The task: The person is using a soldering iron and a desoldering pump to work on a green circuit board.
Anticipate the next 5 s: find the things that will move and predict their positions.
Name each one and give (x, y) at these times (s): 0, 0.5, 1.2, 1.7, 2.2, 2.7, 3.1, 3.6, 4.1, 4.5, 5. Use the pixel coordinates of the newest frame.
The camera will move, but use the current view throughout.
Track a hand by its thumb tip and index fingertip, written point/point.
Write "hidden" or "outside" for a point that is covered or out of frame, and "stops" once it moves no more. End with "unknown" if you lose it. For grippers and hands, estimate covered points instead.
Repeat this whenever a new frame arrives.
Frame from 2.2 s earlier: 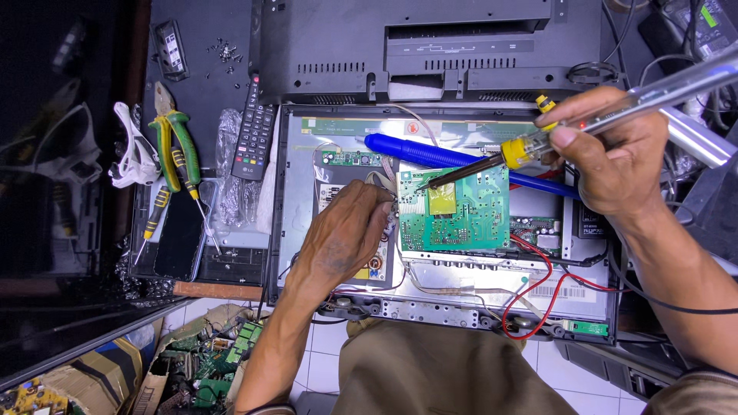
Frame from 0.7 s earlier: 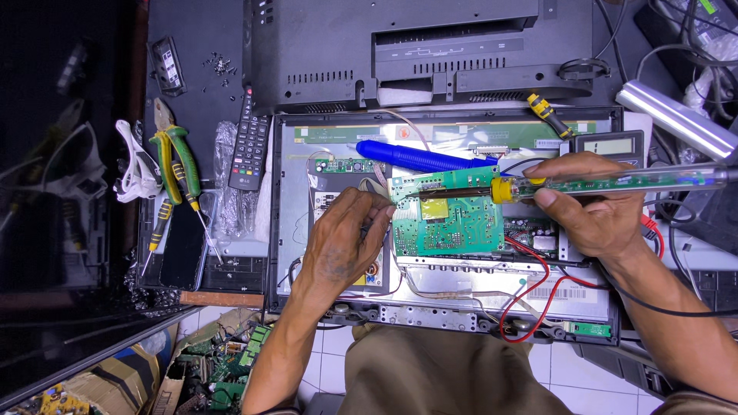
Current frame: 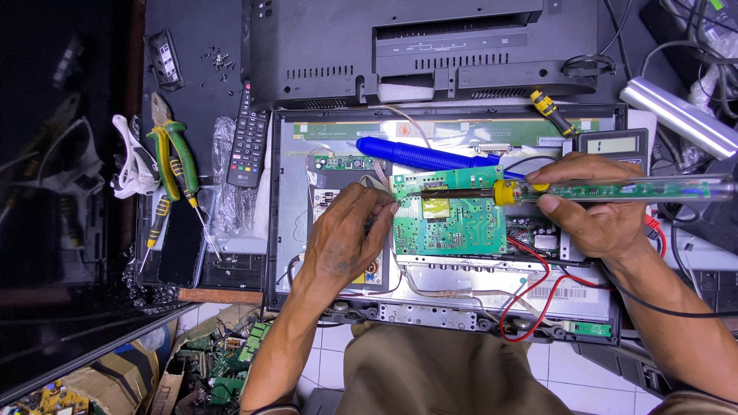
soldering iron with clear handle: (571, 191) (572, 197) (574, 196) (574, 197) (574, 195) (603, 181) (586, 174) (534, 149) (567, 123) (579, 111) (536, 118)
blue and yellow desoldering pump: (450, 160) (450, 160) (450, 160) (450, 160) (450, 160) (450, 160) (450, 160) (473, 162) (453, 138) (389, 167) (386, 207)
green circuit board: (449, 212) (450, 212) (449, 212) (451, 211) (451, 211) (448, 213) (422, 209) (423, 208) (421, 214) stops
left hand: (393, 212)/(388, 212) (395, 212)/(390, 212) (396, 212)/(392, 213) (396, 212)/(392, 212) (399, 213)/(394, 213) (393, 206)/(386, 198) (368, 205)/(358, 213) (367, 203)/(356, 212) (402, 203)/(381, 171) (387, 163)/(359, 160) (423, 249)/(356, 215)
right hand: (544, 199)/(536, 182) (543, 203)/(536, 190) (544, 204)/(538, 188) (548, 204)/(539, 188) (547, 202)/(540, 185) (582, 195)/(575, 169) (559, 187)/(567, 152) (540, 200)/(513, 166) (525, 174)/(537, 137) (517, 204)/(536, 130) (585, 201)/(541, 125)

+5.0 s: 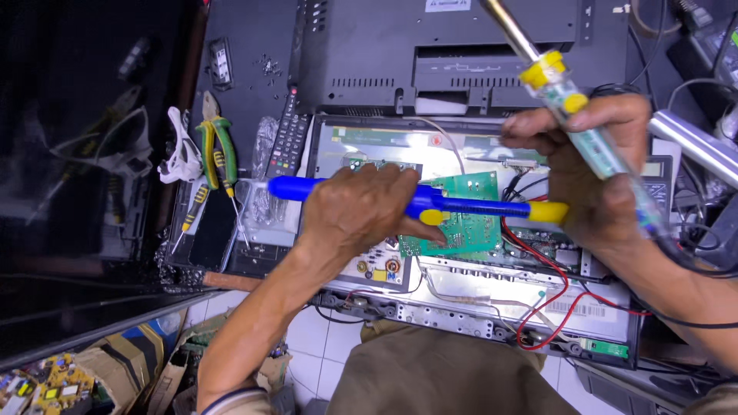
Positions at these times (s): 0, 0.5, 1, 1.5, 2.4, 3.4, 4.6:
soldering iron with clear handle: (577, 121) (449, 133) (608, 169) (559, 237) (556, 236) (549, 245) (550, 248)
blue and yellow desoldering pump: (421, 201) (380, 189) (290, 104) (271, 119) (303, 139) (314, 146) (317, 155)
left hand: (451, 244)/(392, 206) (429, 227)/(383, 190) (277, 157)/(301, 94) (260, 171)/(296, 94) (294, 200)/(326, 115) (305, 205)/(336, 124) (304, 213)/(333, 128)
right hand: (619, 194)/(578, 130) (466, 175)/(449, 144) (591, 185)/(581, 143) (537, 244)/(526, 228) (528, 241)/(516, 230) (512, 258)/(509, 234) (513, 253)/(511, 236)

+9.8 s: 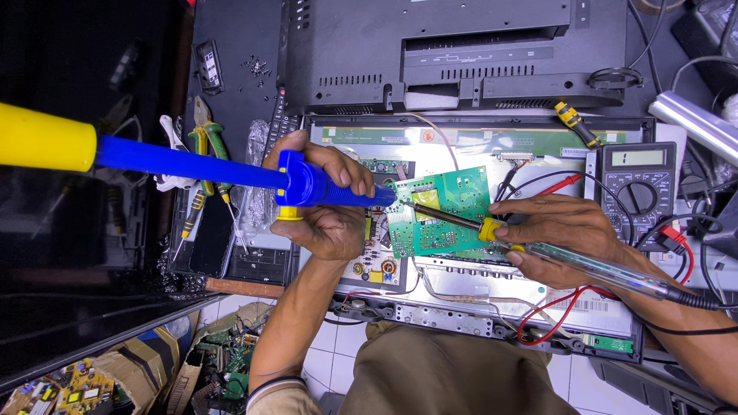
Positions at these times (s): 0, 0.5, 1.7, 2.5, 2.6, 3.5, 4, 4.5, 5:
soldering iron with clear handle: (543, 250) (543, 249) (542, 249) (544, 249) (543, 249) (546, 252) (557, 244) (476, 173) (461, 165)
blue and yellow desoldering pump: (283, 180) (284, 181) (287, 191) (280, 192) (270, 197) (322, 236) (247, 215) (263, 200) (278, 197)
green circuit board: (439, 213) (439, 213) (439, 213) (439, 213) (439, 213) (439, 213) (439, 213) (442, 202) (447, 200)
left hand: (275, 238)/(300, 146) (275, 237)/(301, 148) (282, 250)/(307, 157) (272, 256)/(297, 157) (268, 261)/(292, 161) (348, 252)/(335, 198) (261, 276)/(270, 179) (266, 256)/(281, 169) (284, 254)/(292, 165)
right hand: (508, 256)/(503, 239) (506, 256)/(502, 241) (505, 255)/(502, 239) (507, 254)/(502, 238) (507, 254)/(502, 238) (507, 253)/(501, 239) (516, 251)/(510, 230) (459, 251)/(446, 159) (463, 258)/(433, 145)

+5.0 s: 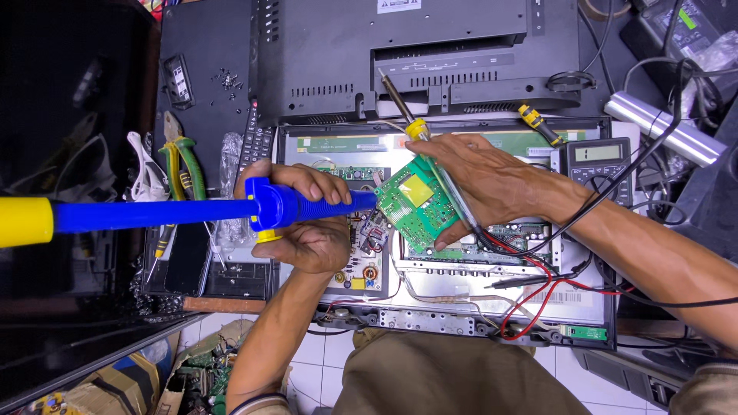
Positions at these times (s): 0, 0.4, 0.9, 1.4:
soldering iron with clear handle: (436, 167) (462, 156) (474, 154) (464, 145)
blue and yellow desoldering pump: (254, 207) (272, 201) (301, 179) (305, 174)
green circuit board: (422, 202) (443, 193) (457, 182) (451, 171)
left hand: (262, 265)/(267, 175) (277, 255)/(289, 165) (304, 234)/(316, 149) (311, 230)/(320, 144)
right hand: (443, 259)/(407, 149) (463, 248)/(436, 145) (457, 236)/(451, 137) (450, 226)/(441, 130)

